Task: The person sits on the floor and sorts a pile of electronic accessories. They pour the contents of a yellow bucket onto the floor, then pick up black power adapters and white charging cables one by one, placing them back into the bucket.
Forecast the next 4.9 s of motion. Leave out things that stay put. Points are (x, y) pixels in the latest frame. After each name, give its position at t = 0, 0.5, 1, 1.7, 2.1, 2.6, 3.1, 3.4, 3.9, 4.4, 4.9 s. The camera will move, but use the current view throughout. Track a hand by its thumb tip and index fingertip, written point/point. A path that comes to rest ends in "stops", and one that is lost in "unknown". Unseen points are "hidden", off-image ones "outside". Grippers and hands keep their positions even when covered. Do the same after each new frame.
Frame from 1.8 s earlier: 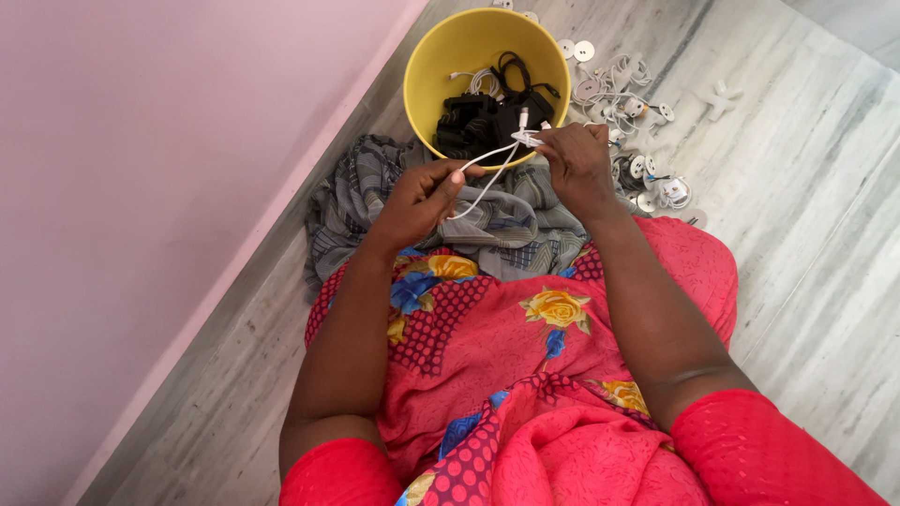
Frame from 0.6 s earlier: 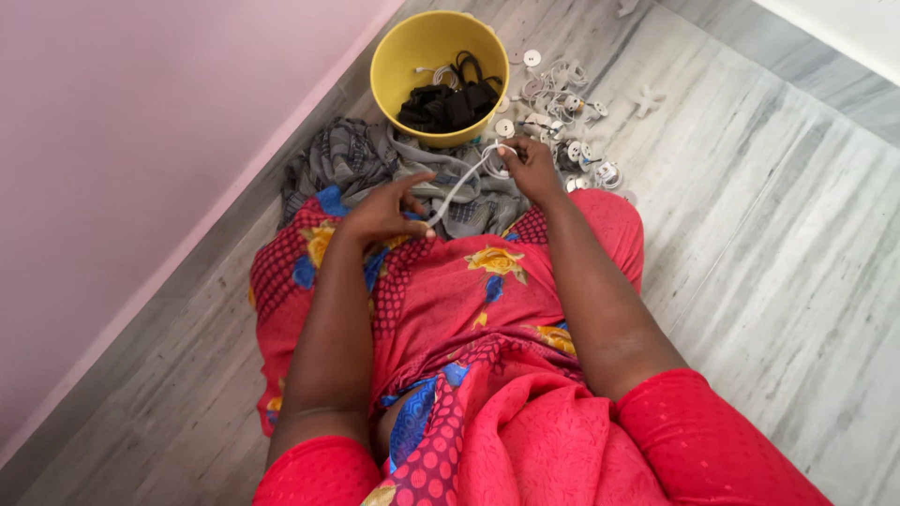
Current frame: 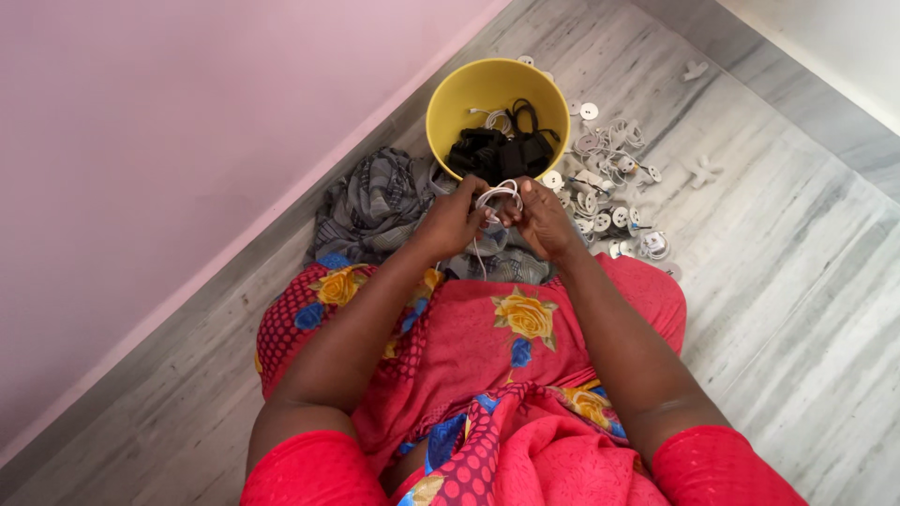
white charging cable: (498, 197) (494, 188) (475, 218) (498, 195) (495, 191) (484, 191) (485, 191) (517, 183) (517, 182) (497, 192) (491, 195)
left hand: (488, 212)/(484, 194) (462, 196)/(464, 196) (451, 178)/(451, 173) (451, 170)/(449, 165) (497, 204)/(495, 197) (496, 216)/(491, 181) (478, 206)/(479, 180) (441, 198)/(453, 184) (422, 185)/(420, 185) (484, 191)/(480, 188) (485, 189)/(482, 173)
right hand: (524, 185)/(505, 196) (505, 191)/(501, 180) (482, 219)/(477, 215) (520, 185)/(509, 193) (511, 191)/(504, 195) (502, 188)/(495, 190) (499, 187)/(498, 190) (535, 169)/(532, 176) (539, 171)/(534, 177) (511, 183)/(507, 190) (493, 197)/(490, 194)

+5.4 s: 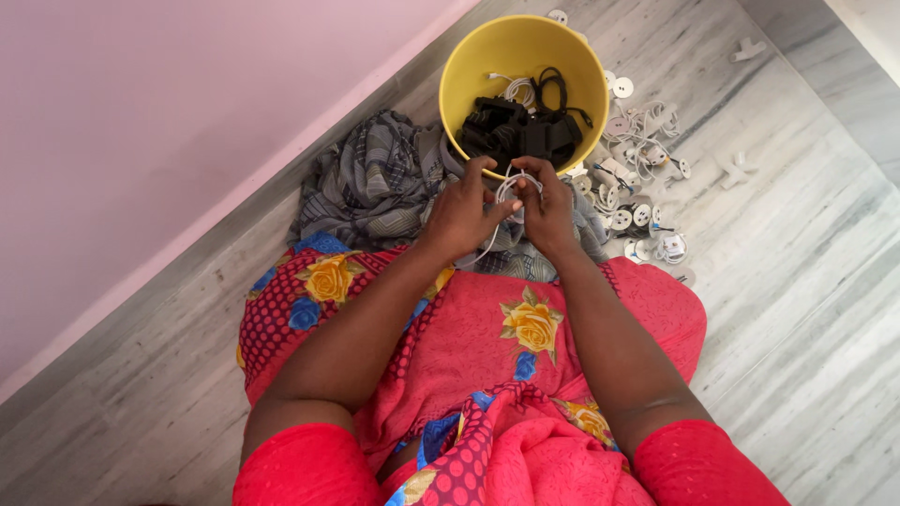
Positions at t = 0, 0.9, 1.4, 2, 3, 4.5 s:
white charging cable: (512, 191) (514, 197) (504, 212) (513, 211) (512, 202) (506, 178)
left hand: (510, 207)/(489, 170) (490, 200)/(475, 200) (474, 172)/(463, 172) (497, 191)/(483, 196) (492, 193)/(502, 183) (500, 191)/(494, 177)
right hand: (522, 178)/(520, 164) (524, 185)/(519, 167) (514, 205)/(506, 190) (527, 188)/(521, 175) (529, 181)/(517, 172) (513, 186)/(512, 169)

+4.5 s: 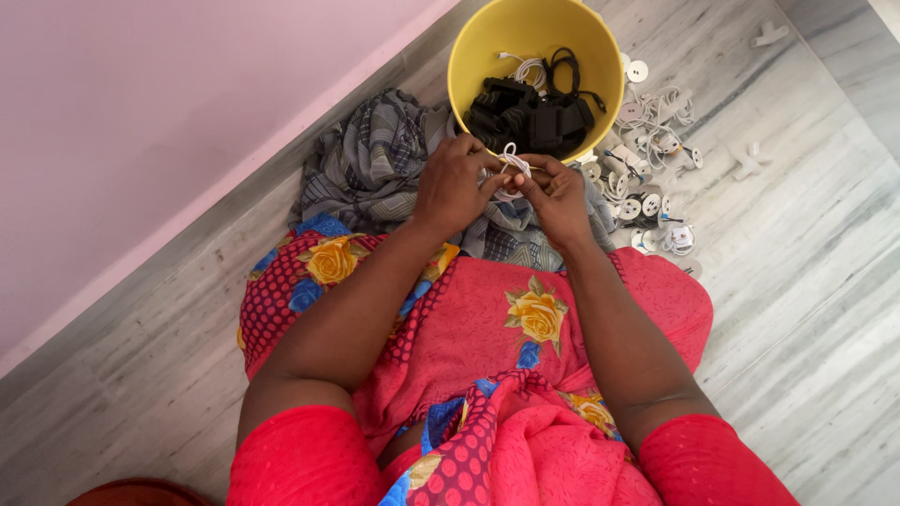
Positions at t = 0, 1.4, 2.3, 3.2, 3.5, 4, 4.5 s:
white charging cable: (509, 167) (524, 183) (529, 183) (527, 191) (532, 183) (529, 169) (531, 159)
left hand: (503, 181)/(497, 166) (497, 166)/(514, 174) (440, 124)/(439, 123) (509, 234)/(506, 233) (497, 159)/(486, 155) (523, 185)/(507, 166) (517, 173)/(518, 160)
right hand: (516, 176)/(515, 159) (546, 168)/(533, 153) (544, 173)/(535, 163) (538, 170)/(533, 165) (546, 163)/(544, 158) (534, 165)/(533, 157) (539, 159)/(544, 153)

